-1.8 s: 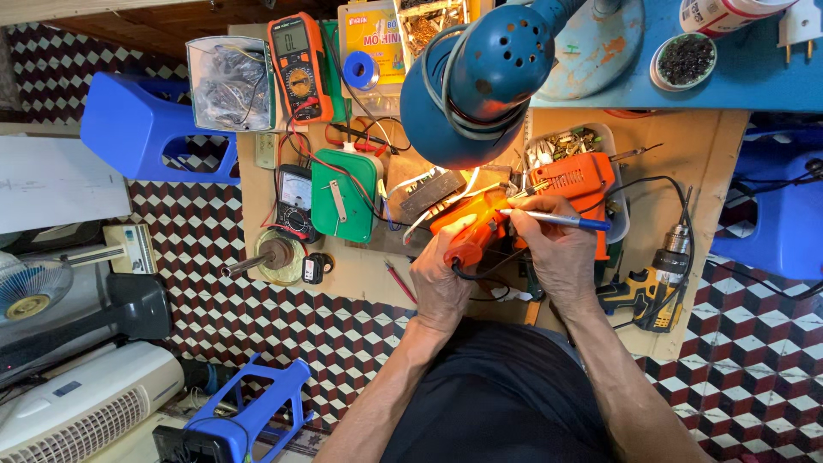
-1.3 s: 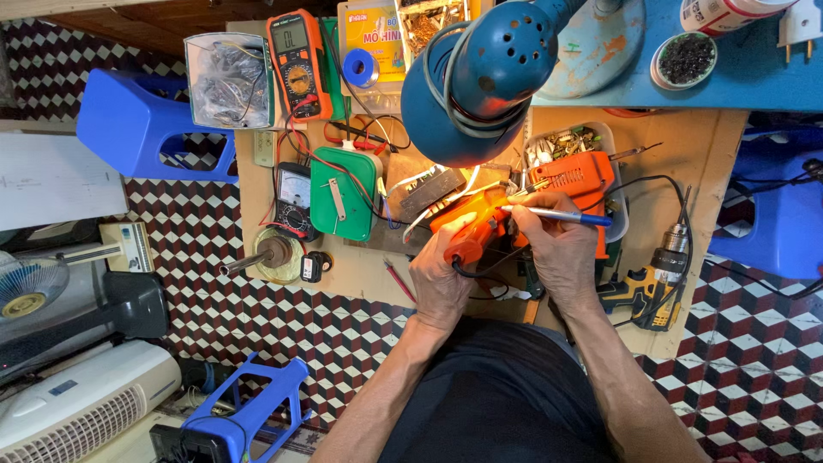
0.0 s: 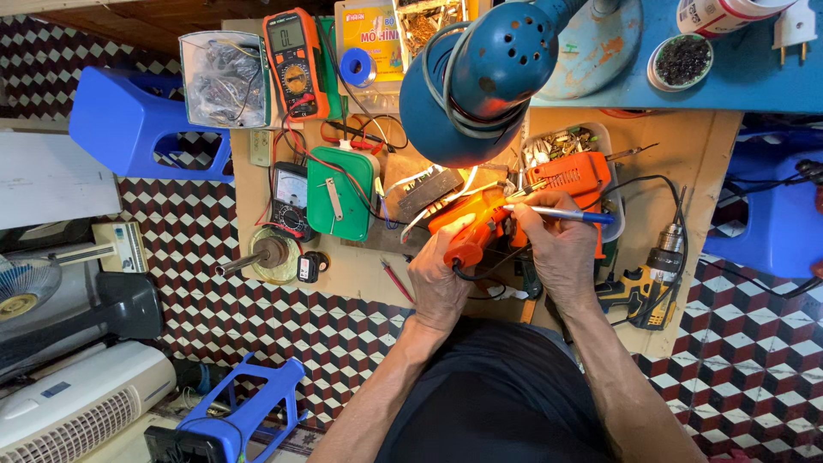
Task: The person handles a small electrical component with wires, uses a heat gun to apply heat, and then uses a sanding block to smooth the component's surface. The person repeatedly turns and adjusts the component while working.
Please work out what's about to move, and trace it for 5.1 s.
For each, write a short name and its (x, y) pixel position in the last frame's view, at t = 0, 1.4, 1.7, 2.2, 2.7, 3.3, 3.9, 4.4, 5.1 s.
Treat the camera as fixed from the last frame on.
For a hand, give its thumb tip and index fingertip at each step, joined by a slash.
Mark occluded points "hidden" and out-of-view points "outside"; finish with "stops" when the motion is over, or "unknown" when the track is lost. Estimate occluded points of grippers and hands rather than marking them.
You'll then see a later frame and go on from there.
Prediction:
blue and grey marker pen: (559, 213) (565, 212) (567, 211) (672, 232) (635, 286) (625, 308) (566, 349) (545, 337) (538, 339)
small blue pen cap: hidden hidden hidden hidden (452, 256) (466, 305) (506, 297) (508, 305) (511, 304)
orange soldering gun: (472, 224) (473, 225) (474, 224) (463, 219) (485, 212) (490, 202) stops
left hand: (481, 239)/(467, 221) (482, 239)/(468, 223) (483, 241)/(467, 222) (483, 231)/(472, 217) (465, 250)/(462, 225) (462, 290)/(468, 272) (493, 281)/(508, 277) (496, 287)/(512, 284) (503, 291)/(523, 294)
right hand: (521, 211)/(524, 206) (526, 206)/(528, 205) (527, 205)/(531, 205) (624, 212)/(637, 204) (602, 274)/(599, 256) (593, 297)/(592, 277) (535, 340)/(544, 330) (514, 340)/(527, 331) (508, 344)/(518, 337)

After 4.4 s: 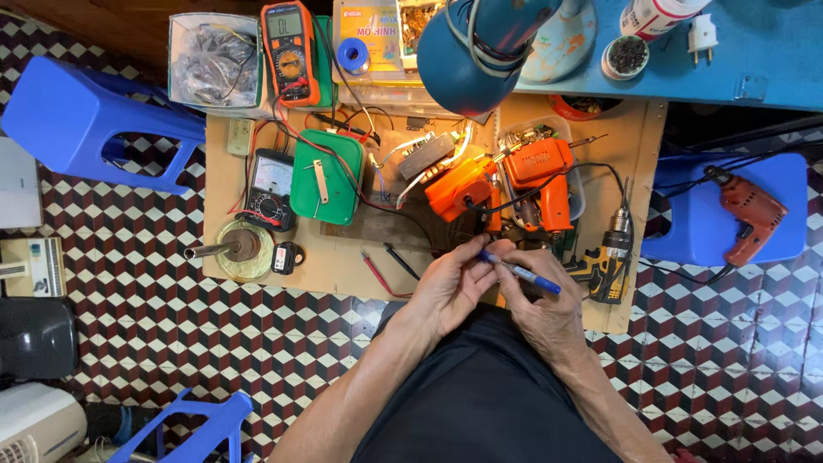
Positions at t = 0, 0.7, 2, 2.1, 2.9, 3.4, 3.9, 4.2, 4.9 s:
blue and grey marker pen: (522, 273) (516, 276) (541, 236) (540, 237) (534, 242) (522, 242) outside outside hidden
small blue pen cap: (486, 256) (488, 256) (493, 249) (494, 252) (483, 257) (468, 248) hidden hidden hidden
left hand: (476, 239)/(488, 239) (482, 243)/(498, 248) (502, 256)/(505, 251) (507, 253)/(512, 246) (506, 256)/(501, 250) (495, 247)/(490, 242) outside outside outside
right hand: (497, 271)/(509, 259) (493, 274)/(503, 261) (519, 244)/(516, 240) (521, 245)/(518, 244) (525, 244)/(514, 237) (540, 247)/(520, 239) (442, 210)/(445, 194) (398, 195)/(406, 171) (412, 228)/(422, 203)

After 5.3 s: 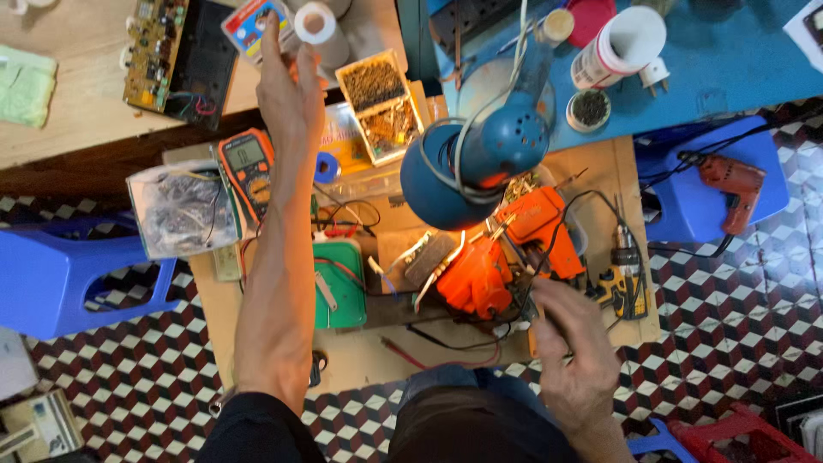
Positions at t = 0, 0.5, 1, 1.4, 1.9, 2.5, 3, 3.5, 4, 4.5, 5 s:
orange soldering gun: (476, 279) (475, 299) (558, 320) (768, 145) (809, 83) (766, 130) stops
transformer with wires: (428, 261) (428, 261) (428, 261) (428, 261) (435, 270) (446, 248) (443, 258) (451, 261) (459, 266) (464, 263) (465, 259)
left hand: (304, 46)/(268, 13) (434, 369)/(442, 355) (503, 372)/(517, 357) (472, 405)/(466, 379) (449, 356)/(418, 337) (444, 298)/(426, 263) (438, 296)/(426, 264) (447, 295)/(428, 265) (463, 304)/(440, 265) (460, 303)/(445, 270) (457, 303)/(435, 266)
right hand: (529, 322)/(539, 295) (479, 354)/(516, 313) (648, 369)/(630, 333) outside (810, 173)/outside (489, 257)/(486, 261) (501, 290)/(504, 282) (498, 281)/(500, 270) (493, 275)/(496, 266) (493, 277)/(497, 268) (494, 284)/(499, 264)

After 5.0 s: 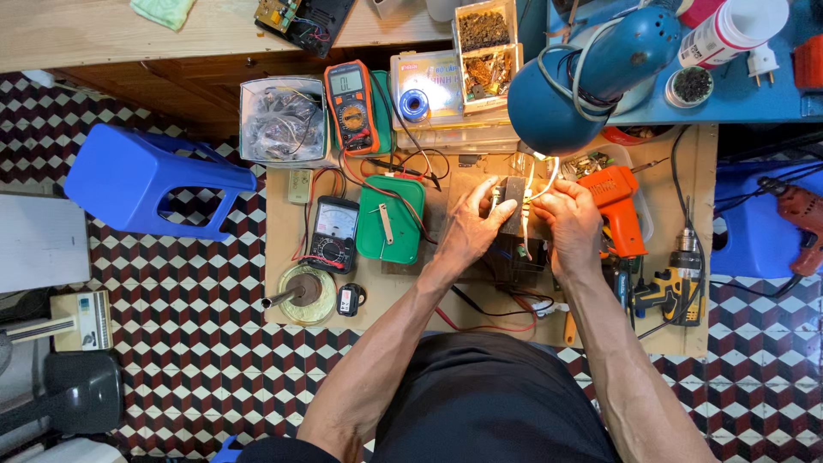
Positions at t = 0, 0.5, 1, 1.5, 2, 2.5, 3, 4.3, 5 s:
transformer with wires: (513, 202) (514, 205) (520, 209) (545, 217) (546, 215) (546, 212) (551, 202) (472, 206) (481, 202)
left hand: (510, 205)/(494, 177) (479, 196)/(483, 199) (484, 196)/(491, 203) (516, 211)/(520, 200) (524, 215)/(521, 199) (519, 211)/(518, 198) (547, 224)/(536, 191) (493, 210)/(485, 210) (492, 225)/(488, 177)
right hand: (548, 192)/(554, 181) (496, 214)/(539, 194) (506, 214)/(533, 189) (567, 225)/(562, 198) (572, 225)/(563, 195) (571, 220)/(557, 205) (571, 218)/(543, 205) (476, 251)/(499, 207) (636, 333)/(642, 334)

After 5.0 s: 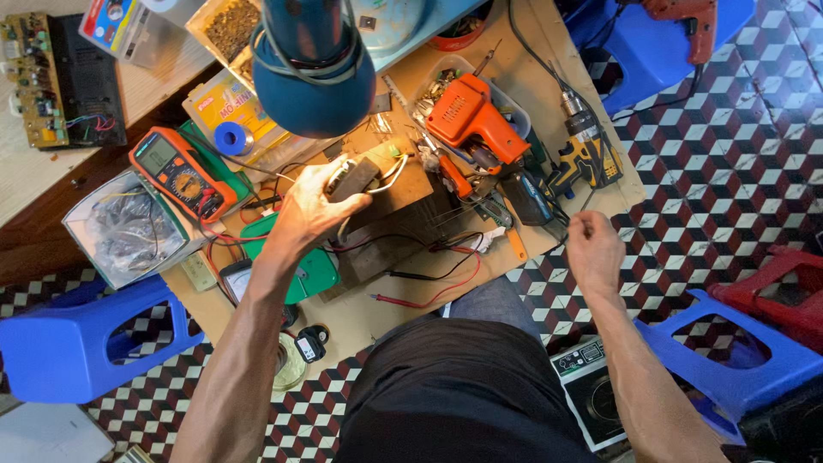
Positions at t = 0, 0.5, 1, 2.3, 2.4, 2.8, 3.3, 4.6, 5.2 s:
transformer with wires: (352, 180) (351, 176) (346, 177) (353, 162) (350, 159) (356, 160) (367, 164) (365, 175) (359, 178)
claw hammer with dark wooden handle: hidden hidden (544, 218) (521, 190) (521, 191) (534, 183) (415, 191) (368, 189) (364, 203)
dark teal cordless driver: (530, 199) (534, 194) (558, 174) (571, 172) stops
left hand: (366, 201)/(341, 154) (373, 201)/(326, 143) (357, 200)/(335, 155) (374, 182)/(326, 142) (369, 178)/(327, 136) (374, 181)/(336, 146) (386, 181)/(354, 147) (380, 196)/(354, 155) (378, 199)/(354, 157)
right hand: (571, 221)/(580, 218) (532, 218)/(559, 179) (570, 189)/(580, 141) (517, 202)/(531, 192) (518, 203)/(530, 196) (523, 185)/(520, 177) (433, 203)/(451, 188) (393, 204)/(393, 177) (388, 215)/(393, 199)

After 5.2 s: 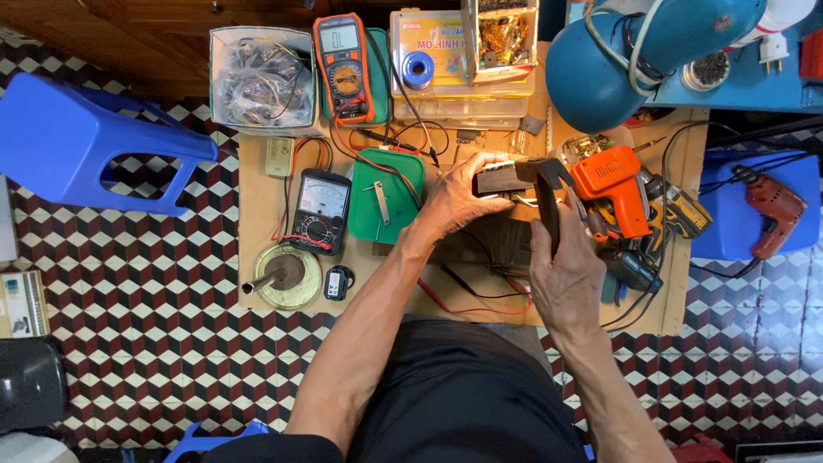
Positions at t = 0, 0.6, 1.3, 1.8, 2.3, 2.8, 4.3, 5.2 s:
transformer with wires: (502, 179) (496, 182) (510, 179) (501, 182) (509, 183) (512, 178) (503, 181) (522, 180)
claw hammer with dark wooden handle: (548, 206) (528, 203) (575, 202) (553, 217) (601, 227) (571, 228) (563, 212) (589, 213)
left hand: (510, 205)/(507, 159) (510, 204)/(500, 164) (509, 204)/(505, 160) (508, 208)/(501, 156) (496, 173)/(490, 169) (509, 158)/(498, 153) (499, 206)/(480, 170) (511, 198)/(520, 165)
right hand: (537, 225)/(549, 214) (523, 223)/(534, 206) (557, 221)/(573, 202) (546, 237)/(553, 229) (589, 238)/(594, 232) (560, 243)/(567, 233) (553, 225)/(560, 213) (579, 223)/(575, 218)

